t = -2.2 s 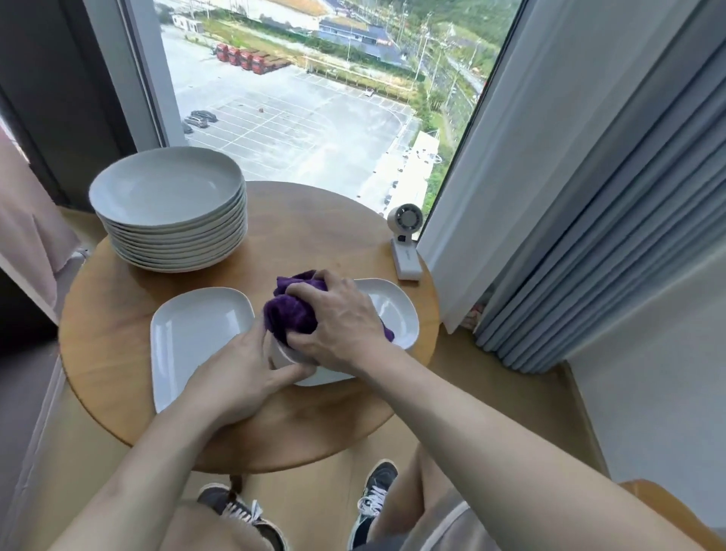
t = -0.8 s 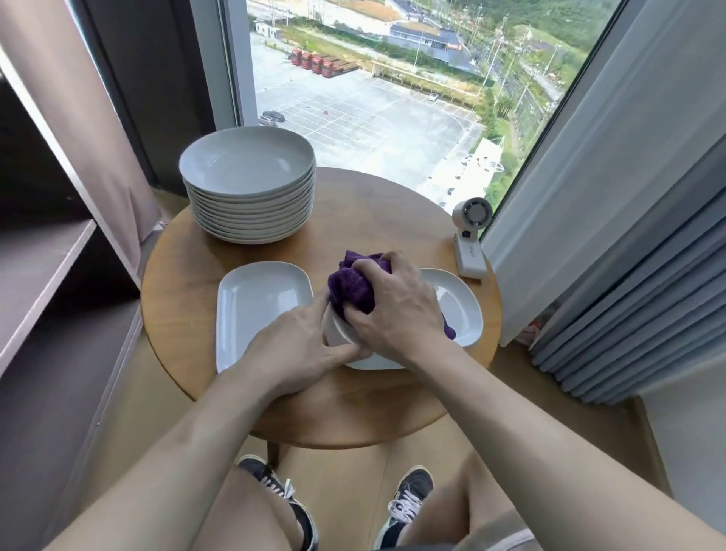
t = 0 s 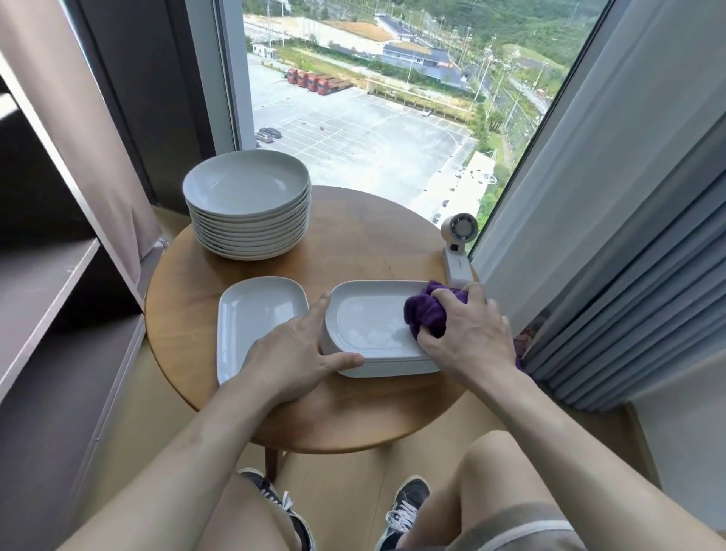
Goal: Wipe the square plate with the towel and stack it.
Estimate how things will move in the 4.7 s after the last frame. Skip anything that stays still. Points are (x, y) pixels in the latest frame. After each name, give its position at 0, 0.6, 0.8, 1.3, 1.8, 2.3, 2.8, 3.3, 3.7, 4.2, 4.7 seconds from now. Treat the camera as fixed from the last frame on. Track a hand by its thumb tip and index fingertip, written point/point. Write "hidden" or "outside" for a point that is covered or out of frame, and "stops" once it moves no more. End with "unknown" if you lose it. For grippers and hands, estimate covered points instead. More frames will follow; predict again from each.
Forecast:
purple towel: (431, 310) (349, 299) (361, 286) (431, 299) (357, 313) (350, 287) (411, 290) (383, 307) stops
left hand: (360, 353)/(328, 284) (365, 352)/(341, 297) (361, 349)/(333, 284) (360, 349)/(325, 285) (360, 347)/(334, 289) (363, 352)/(340, 291) (360, 352)/(330, 282) (361, 351)/(345, 313) (355, 339)/(344, 315) (312, 338)/(336, 299) (329, 326)/(334, 306)
right hand: (418, 324)/(435, 298) (334, 317)/(348, 287) (348, 299)/(368, 273) (418, 314)/(439, 288) (343, 334)/(358, 301) (331, 301)/(353, 275) (396, 305)/(417, 279) (365, 326)/(387, 288) (366, 322)/(388, 287) (365, 323)/(387, 286) (368, 324)/(381, 283)

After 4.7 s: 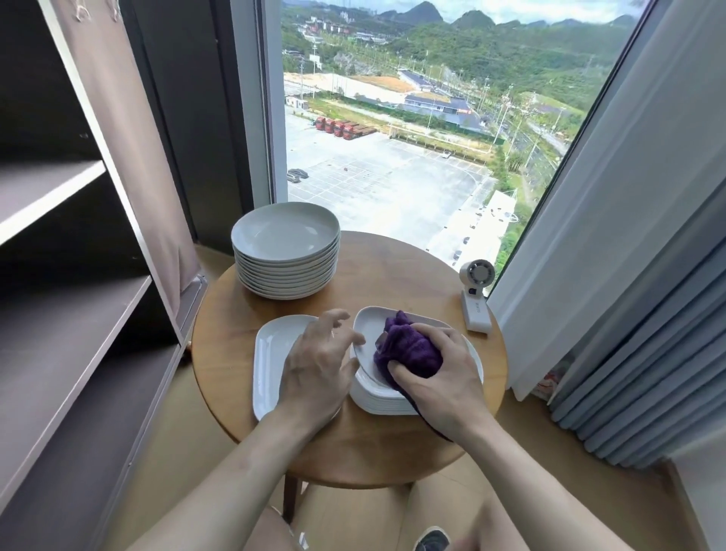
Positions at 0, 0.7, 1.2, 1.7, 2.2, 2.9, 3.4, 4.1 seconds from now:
purple towel: (407, 348) (504, 335) (369, 328) (364, 296) (433, 323) (350, 354) (349, 305) (425, 328)
white rounded rectangular plate: (416, 351) (427, 335) (401, 340) (380, 346) (385, 350) (386, 351) (396, 334) (388, 346)
left hand: (353, 364)/(359, 347) (387, 334)/(372, 340) (356, 335)/(358, 338) (347, 348)/(340, 337) (344, 351)/(340, 339) (329, 317)/(366, 338) (319, 303)/(361, 324) (352, 354)/(342, 340)
right hand: (390, 365)/(402, 327) (478, 329)/(501, 310) (352, 350)/(368, 304) (351, 306)/(365, 282) (416, 329)/(435, 307) (330, 376)/(359, 327) (330, 322)/(358, 294) (407, 335)/(434, 309)

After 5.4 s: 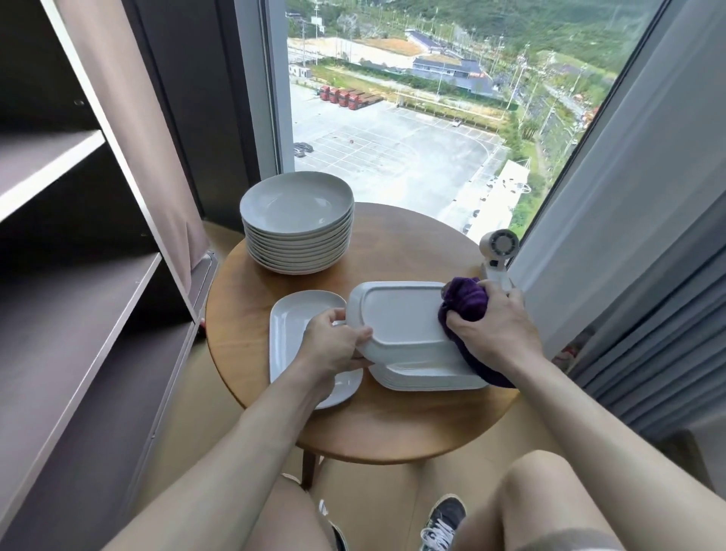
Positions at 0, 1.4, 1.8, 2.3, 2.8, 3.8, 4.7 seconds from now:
purple towel: (464, 302) (473, 361) (472, 358) (470, 359) (471, 358) (469, 358) (486, 336)
white rounded rectangular plate: (414, 322) (373, 308) (363, 282) (333, 297) (315, 338) (318, 339) (310, 341)
left hand: (371, 329)/(360, 315) (339, 321)/(327, 299) (338, 305)/(327, 287) (311, 333)/(323, 321) (311, 387)/(341, 327) (361, 400)/(355, 344) (398, 368)/(370, 311)
right hand: (446, 309)/(473, 285) (463, 393)/(461, 339) (461, 391)/(460, 336) (454, 389)/(458, 335) (455, 389)/(458, 335) (456, 389)/(455, 338) (475, 356)/(476, 317)

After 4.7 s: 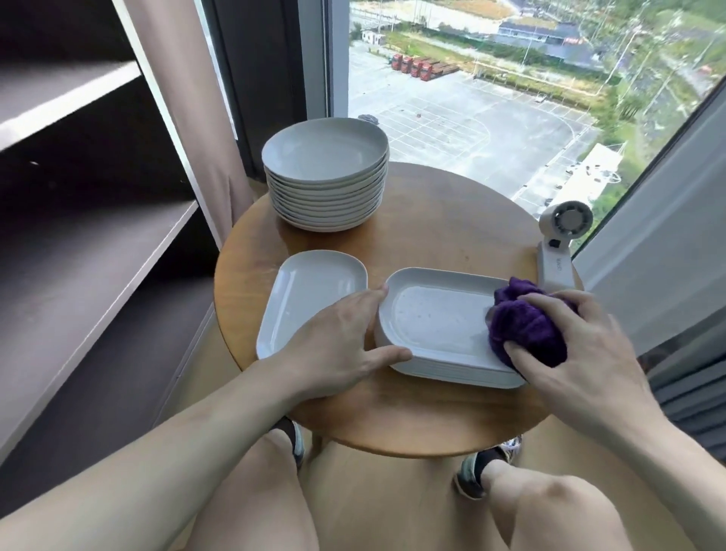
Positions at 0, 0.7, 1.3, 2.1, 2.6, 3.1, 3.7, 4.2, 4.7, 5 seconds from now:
purple towel: (525, 325) (404, 312) (443, 280) (467, 319) (409, 292) (491, 306) (428, 318) (437, 289) (472, 320) (418, 331)
left hand: (407, 347)/(385, 277) (405, 347)/(400, 290) (411, 344)/(387, 278) (413, 345)/(388, 272) (411, 348)/(387, 308) (411, 345)/(387, 275) (414, 351)/(392, 284) (413, 347)/(391, 277) (412, 347)/(388, 275) (407, 341)/(391, 282)
right hand: (506, 348)/(516, 301) (393, 333)/(394, 292) (426, 298)/(449, 265) (451, 344)/(458, 305) (391, 312)/(410, 283) (475, 333)/(488, 293) (417, 344)/(412, 298) (421, 306)/(433, 275) (452, 340)/(465, 303) (408, 353)/(409, 316)

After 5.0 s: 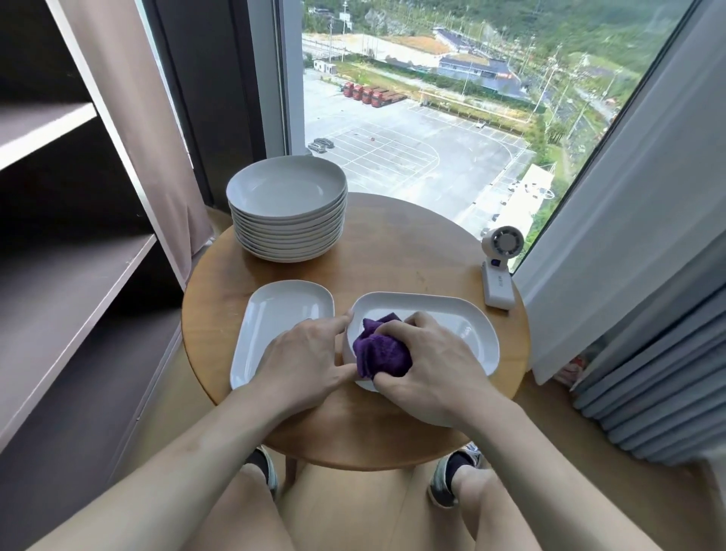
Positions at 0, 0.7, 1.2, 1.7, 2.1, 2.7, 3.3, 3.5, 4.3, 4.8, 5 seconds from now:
purple towel: (381, 350) (462, 339) (458, 339) (465, 336) (475, 327) (505, 316) (469, 321) (451, 327) (482, 317) (443, 315) (489, 309)
white rounded rectangular plate: (423, 334) (423, 334) (420, 332) (422, 324) (413, 324) (376, 296) (402, 337) (402, 335) (417, 323) (427, 324) (426, 324)
left hand: (373, 360)/(355, 306) (374, 369)/(372, 312) (369, 367)/(367, 338) (361, 370)/(368, 334) (357, 341)/(355, 332) (333, 298)/(337, 293) (373, 359)/(376, 317) (371, 356)/(376, 313) (390, 350)/(389, 299) (402, 356)/(405, 301) (397, 356)/(399, 304)
right hand: (373, 371)/(373, 337) (447, 357)/(458, 323) (447, 356)/(450, 320) (455, 352)/(454, 315) (461, 333)/(467, 305) (498, 304)/(499, 298) (449, 339)/(468, 291) (433, 354)/(449, 296) (457, 329)/(494, 287) (432, 340)/(442, 287) (472, 314)/(490, 276)

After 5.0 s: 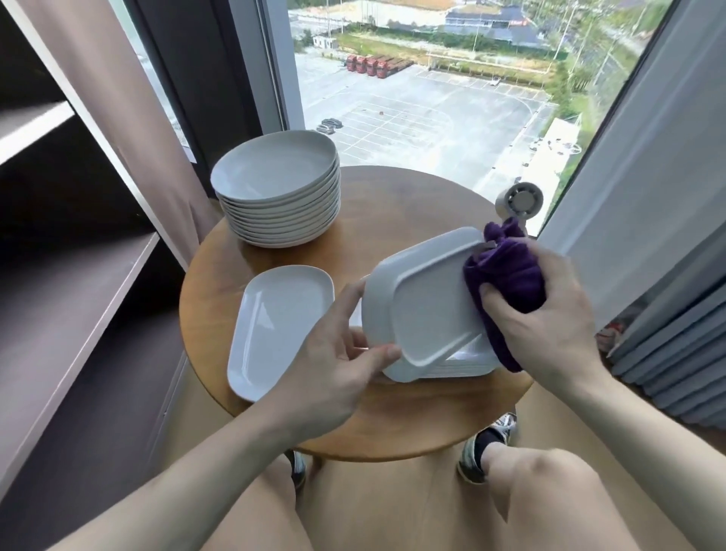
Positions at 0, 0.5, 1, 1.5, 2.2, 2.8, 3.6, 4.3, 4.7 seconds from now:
purple towel: (505, 278) (445, 323) (466, 304) (457, 313) (457, 311) (455, 316) (436, 327) (389, 293) (461, 299)
white rounded rectangular plate: (431, 302) (407, 306) (381, 307) (319, 257) (293, 314) (282, 323) stops
left hand: (400, 341)/(397, 282) (377, 335)/(371, 284) (347, 319)/(342, 289) (287, 279)/(278, 240) (291, 366)/(329, 290) (382, 364)/(355, 285) (390, 368)/(367, 291) (392, 356)/(359, 277) (395, 353)/(368, 291)
right hand: (485, 286)/(504, 240) (429, 363)/(436, 296) (448, 339)/(459, 278) (443, 345)/(450, 288) (445, 342)/(450, 287) (448, 339)/(458, 293) (442, 361)/(428, 309) (383, 325)/(390, 275) (463, 327)/(452, 275)

